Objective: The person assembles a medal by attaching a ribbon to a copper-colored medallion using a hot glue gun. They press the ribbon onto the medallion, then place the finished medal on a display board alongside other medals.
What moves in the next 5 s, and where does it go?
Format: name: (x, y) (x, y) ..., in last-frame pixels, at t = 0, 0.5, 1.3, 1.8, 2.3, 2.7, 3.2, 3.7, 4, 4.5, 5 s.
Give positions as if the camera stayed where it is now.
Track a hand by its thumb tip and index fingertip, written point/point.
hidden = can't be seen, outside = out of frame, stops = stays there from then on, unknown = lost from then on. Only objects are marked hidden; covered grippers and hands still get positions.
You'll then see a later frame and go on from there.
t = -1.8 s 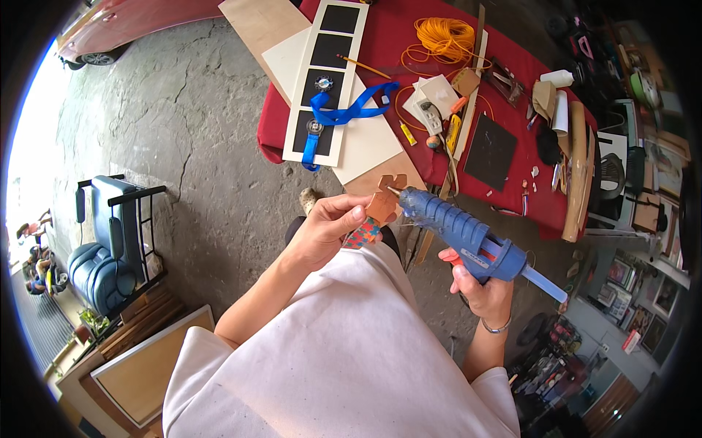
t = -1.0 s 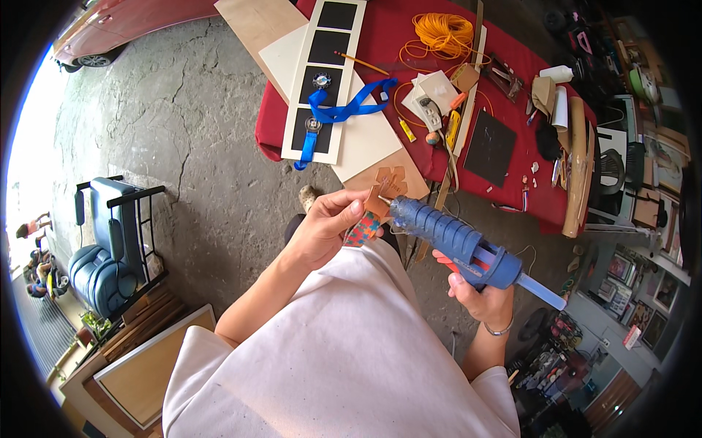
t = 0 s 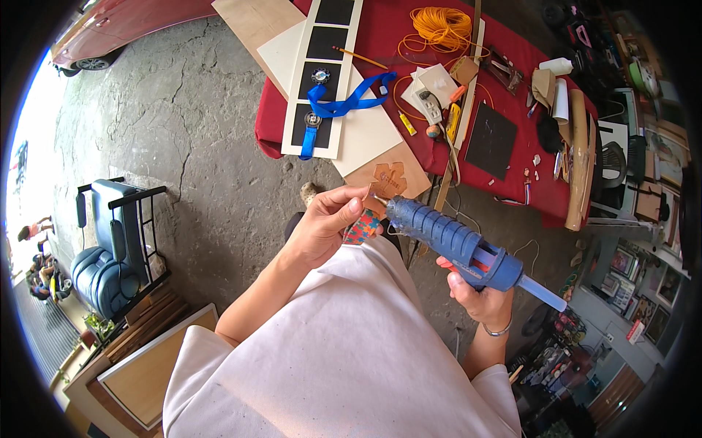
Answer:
blue hot glue gun: (454, 243) (452, 248) (455, 247) (458, 247) (466, 243) (471, 239) (472, 238) (476, 230) (476, 232) (523, 238) (509, 155)
copper medal with multicolored ribbon: (377, 198) (374, 197) (374, 195) (374, 196) (374, 199) (374, 198) (372, 197) (376, 201) (376, 203) (376, 204) (58, 264)
left hand: (352, 199)/(369, 192) (345, 197)/(366, 190) (345, 193)/(377, 190) (342, 189)/(376, 192) (345, 197)/(379, 194) (342, 197)/(379, 194) (339, 195)/(377, 194) (345, 200)/(381, 197) (347, 204)/(379, 199) (344, 212)/(379, 202) (50, 285)/(43, 252)
right hand: (446, 277)/(456, 272) (447, 282)/(457, 275) (453, 279)/(464, 274) (456, 277)/(468, 272) (461, 277)/(474, 271) (465, 273)/(477, 270) (467, 273)/(478, 268) (472, 267)/(476, 252) (469, 269)/(476, 257) (508, 272)/(527, 247) (498, 162)/(500, 165)

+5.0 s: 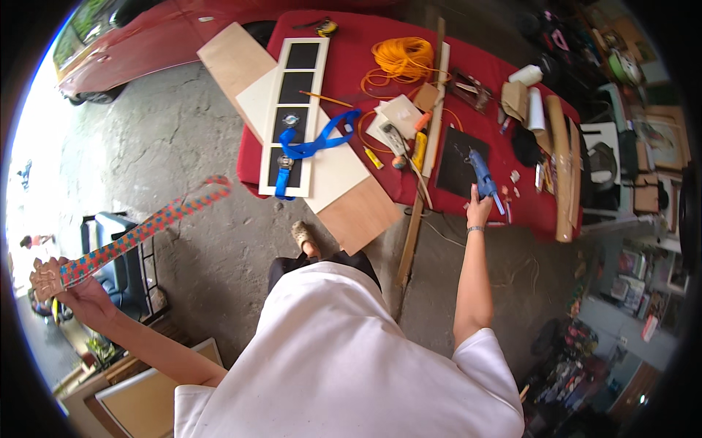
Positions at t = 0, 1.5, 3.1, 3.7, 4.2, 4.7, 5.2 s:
copper medal with multicolored ribbon: (64, 275) (120, 180) (271, 54) (253, 84) (234, 114) (270, 74) (281, 67)
white display board with black squares: (294, 107) (294, 107) (294, 107) (302, 99) (305, 97) (288, 87) (288, 87)
left hand: (55, 290)/(51, 263) (123, 187)/(117, 180) (268, 44)/(281, 41) (295, 42)/(302, 40) (294, 40)/(292, 43) (263, 50)/(267, 46) (272, 59)/(284, 53)
right hand: (472, 184)/(477, 187) (127, 188)/(127, 181) (261, 62)/(276, 59) (247, 81)/(262, 89) (236, 110)/(251, 123) (264, 80)/(277, 75) (274, 75)/(287, 68)

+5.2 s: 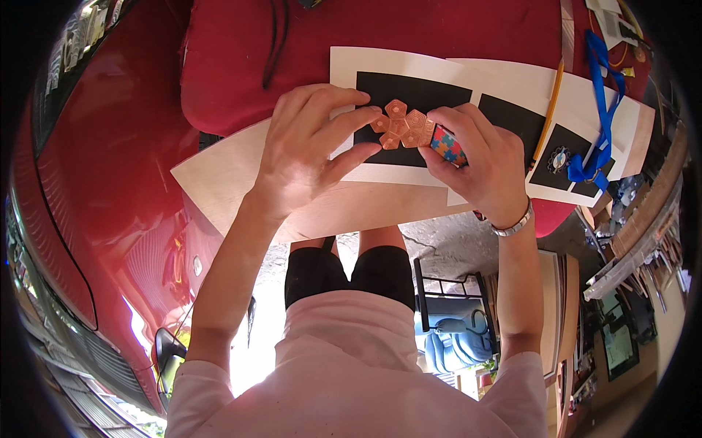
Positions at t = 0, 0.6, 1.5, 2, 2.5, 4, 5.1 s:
left hand: (368, 146)/(372, 115) (368, 137)/(375, 111) (366, 133)/(381, 110) (365, 134)/(380, 111) (364, 135)/(384, 95) (362, 122)/(379, 105) (367, 124)/(379, 107)
right hand: (426, 148)/(436, 115) (427, 148)/(434, 116) (429, 146)/(436, 114) (427, 143)/(434, 113) (446, 158)/(469, 114) (433, 138)/(440, 115) (432, 140)/(441, 113)

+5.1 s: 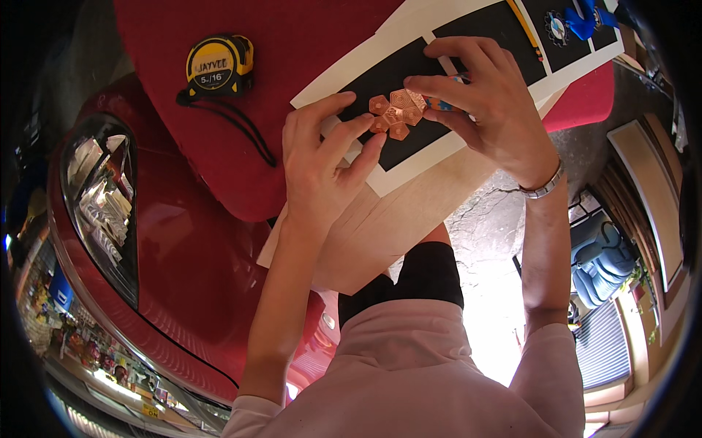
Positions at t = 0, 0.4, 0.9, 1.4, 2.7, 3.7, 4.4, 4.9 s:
left hand: (374, 138)/(368, 120) (365, 127)/(352, 93) (373, 96)/(367, 36) (372, 105)/(368, 40) (383, 108)/(365, 40) (377, 123)/(346, 39) (362, 118)/(356, 48) (363, 117)/(355, 45)
right hand: (433, 111)/(415, 86) (451, 142)/(466, 121) (398, 142)/(435, 113) (391, 137)/(433, 111) (385, 140)/(425, 117) (402, 153)/(408, 122) (407, 145)/(400, 119) (404, 146)/(398, 120)

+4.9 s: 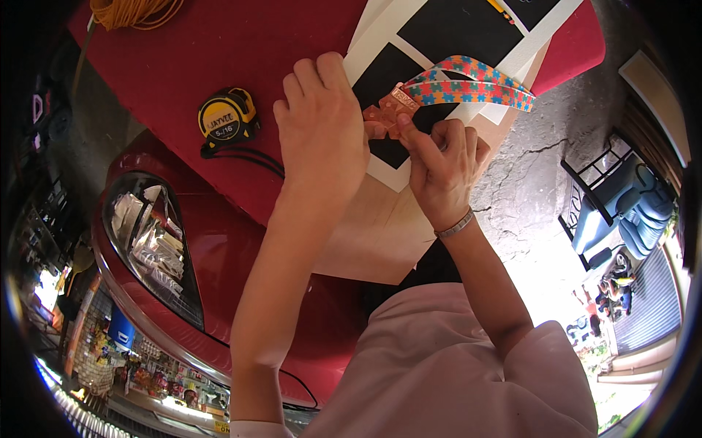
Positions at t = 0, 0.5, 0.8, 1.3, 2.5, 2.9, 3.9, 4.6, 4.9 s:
copper medal with multicolored ribbon: (399, 106) (402, 107) (400, 106) (403, 103) (404, 102) (405, 101) (406, 97) (469, 84) (442, 84)
left hand: (366, 124)/(336, 64) (375, 126)/(335, 64) (384, 124)/(330, 71) (405, 116)/(324, 74) (383, 115)/(329, 76) (383, 114)/(329, 75) unknown
right hand: (411, 140)/(397, 119) (409, 129)/(442, 77) (408, 103)/(432, 15) (409, 99)/(430, 16) (416, 84)/(427, 23) (413, 85)/(428, 21) (403, 94)/(426, 19) (330, 98)/(337, 25) (306, 119)/(292, 54)

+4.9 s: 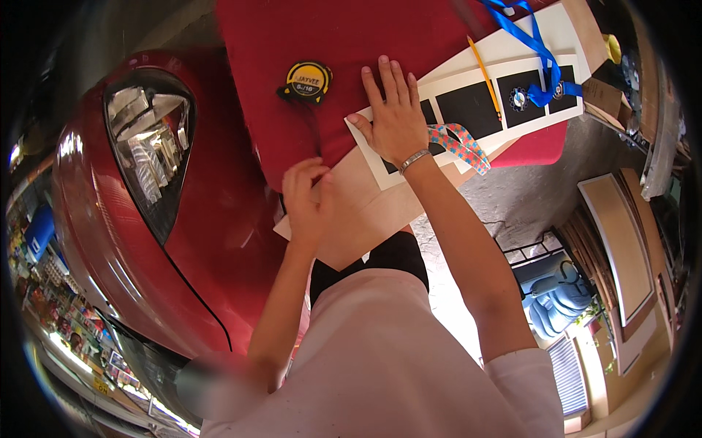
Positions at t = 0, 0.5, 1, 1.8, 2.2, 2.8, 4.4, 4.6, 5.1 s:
copper medal with multicolored ribbon: (443, 136) (442, 136) (416, 137) (416, 137) (415, 136) (416, 137) (408, 128) (409, 132) (420, 139)
left hand: (328, 173)/(323, 167) (302, 160)/(297, 156) (384, 169)/(382, 153) (390, 155)/(387, 144) (390, 155)/(387, 143) (394, 166)/(395, 141) (380, 164)/(374, 131) (404, 166)/(391, 124) (428, 174)/(400, 133)
right hand: (347, 114)/(366, 69) (349, 115)/(368, 69) (422, 161)/(427, 137) (408, 169)/(414, 143) (407, 169)/(414, 141) (409, 171)/(416, 144) (458, 179)/(463, 159) (445, 173)/(449, 153) (474, 190)/(476, 179)

